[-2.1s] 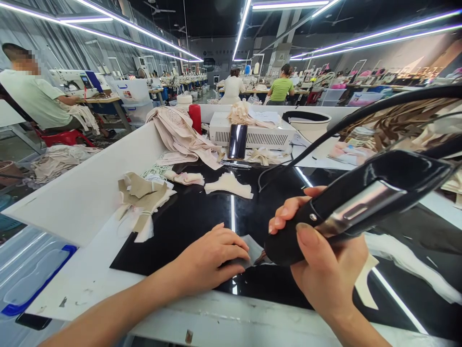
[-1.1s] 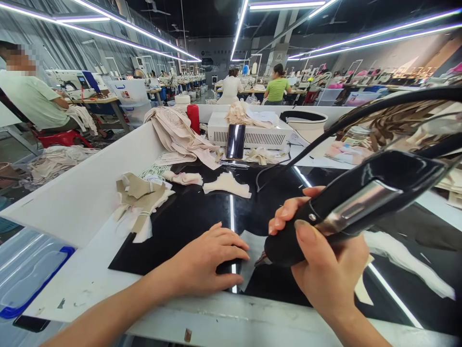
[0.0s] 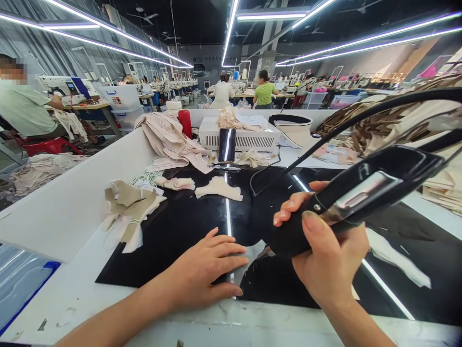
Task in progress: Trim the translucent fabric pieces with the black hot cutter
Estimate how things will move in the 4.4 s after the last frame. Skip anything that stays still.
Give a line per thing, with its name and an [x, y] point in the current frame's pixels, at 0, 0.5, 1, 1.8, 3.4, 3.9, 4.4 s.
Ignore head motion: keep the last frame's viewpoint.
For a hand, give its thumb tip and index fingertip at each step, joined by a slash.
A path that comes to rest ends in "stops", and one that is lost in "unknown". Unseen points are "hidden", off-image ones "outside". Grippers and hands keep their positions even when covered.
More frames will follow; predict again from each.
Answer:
black hot cutter: [354, 200] [342, 200] [348, 197] [353, 195] [368, 186] stops
translucent fabric piece: [249, 257] [249, 256] [250, 255] [250, 255] [221, 249] [218, 247] [218, 247]
left hand: [243, 299]/[251, 265] [241, 297]/[252, 269] [240, 295]/[252, 269] [238, 295]/[251, 268] [217, 232]/[213, 238] [219, 231]/[213, 234] [224, 236]/[220, 233]
right hand: [299, 206]/[314, 189] [288, 207]/[302, 190] [300, 201]/[314, 186] [301, 197]/[315, 186] unknown

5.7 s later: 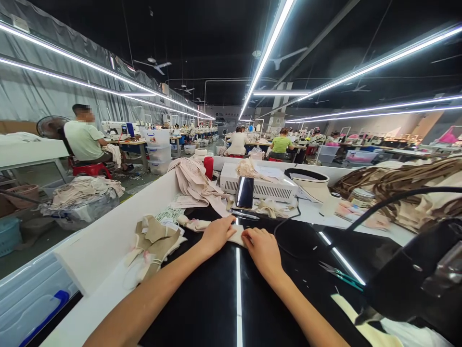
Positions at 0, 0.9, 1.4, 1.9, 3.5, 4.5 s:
translucent fabric piece: hidden hidden hidden outside outside [248, 334]
left hand: [240, 229]/[238, 222] [278, 308]/[284, 311] outside outside [307, 344]/[284, 342] [250, 301]/[239, 302]
right hand: [241, 238]/[243, 231] outside outside outside unknown

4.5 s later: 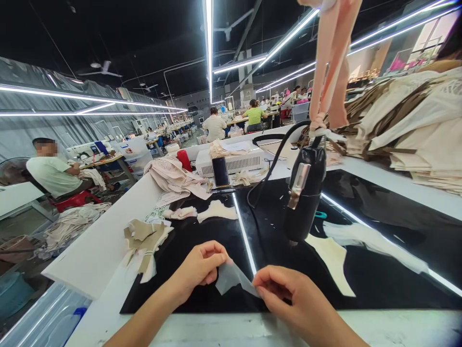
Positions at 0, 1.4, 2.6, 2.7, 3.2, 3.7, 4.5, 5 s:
translucent fabric piece: [232, 279] [245, 259] stops
left hand: [229, 256]/[224, 260] [233, 262]/[239, 262] [230, 265]/[234, 258] stops
right hand: [257, 291]/[256, 299] [288, 277]/[281, 278] [342, 233]/[343, 226] [343, 233]/[345, 227] [341, 232]/[342, 226] [341, 231]/[342, 224] [394, 218]/[392, 216] [395, 203]/[390, 211]

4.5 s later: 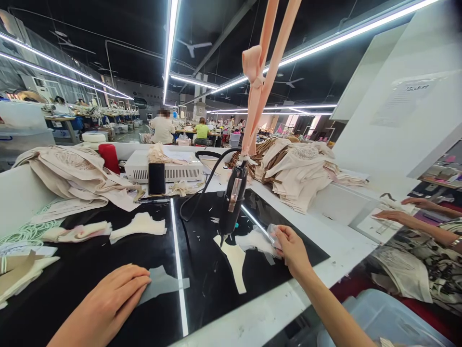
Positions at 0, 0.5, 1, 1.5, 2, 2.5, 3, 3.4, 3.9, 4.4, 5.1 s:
translucent fabric piece: [274, 236] [273, 237] [236, 262] [161, 312] [159, 304] [162, 303] [154, 314] [155, 335] [166, 305] [163, 287] [164, 286]
left hand: [144, 292]/[151, 281] [144, 293]/[150, 281] [149, 287]/[157, 289] [160, 293]/[153, 309] [146, 274]/[135, 298] [141, 269]/[128, 298] [130, 291]/[130, 309] [133, 329]/[141, 341] [163, 288]/[157, 302] [155, 279]/[158, 274] [153, 290]/[149, 297]

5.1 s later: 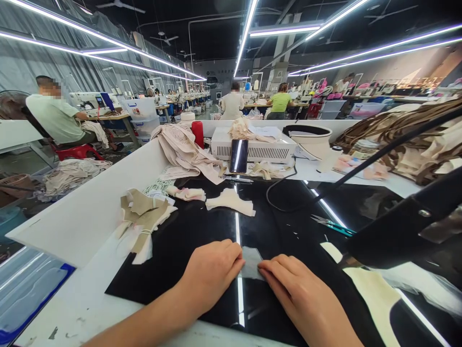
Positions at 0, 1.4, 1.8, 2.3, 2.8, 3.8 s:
translucent fabric piece: [250, 263] [255, 256] [255, 256] [254, 254] [253, 253] [252, 250]
left hand: [238, 260]/[235, 264] [263, 279]/[262, 271] [265, 284]/[261, 268] [266, 287]/[260, 266] [265, 287]/[259, 266] [262, 283]/[256, 268]
right hand: [267, 271]/[260, 273] [265, 269]/[261, 275] [266, 270]/[261, 276] [265, 271]/[261, 275] [266, 269]/[256, 260] [263, 270]/[255, 259]

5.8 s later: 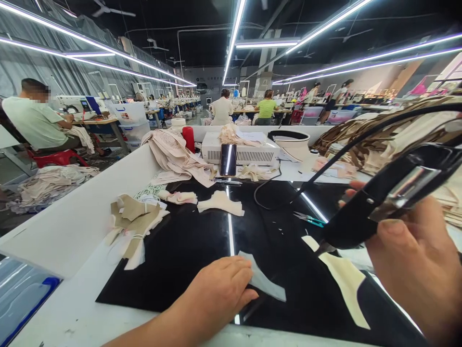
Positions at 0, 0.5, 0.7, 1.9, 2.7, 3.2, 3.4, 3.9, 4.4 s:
black hot cutter: [383, 196] [323, 197] [315, 201] [306, 200] [293, 200] [285, 200] [296, 198] [387, 229] [379, 233]
right hand: [369, 205]/[362, 188] [310, 211]/[296, 189] [290, 217]/[291, 195] [277, 209]/[286, 196] [268, 204]/[277, 194] [262, 203]/[271, 193] [268, 207]/[280, 195] [339, 244]/[340, 214] [332, 245]/[338, 217]

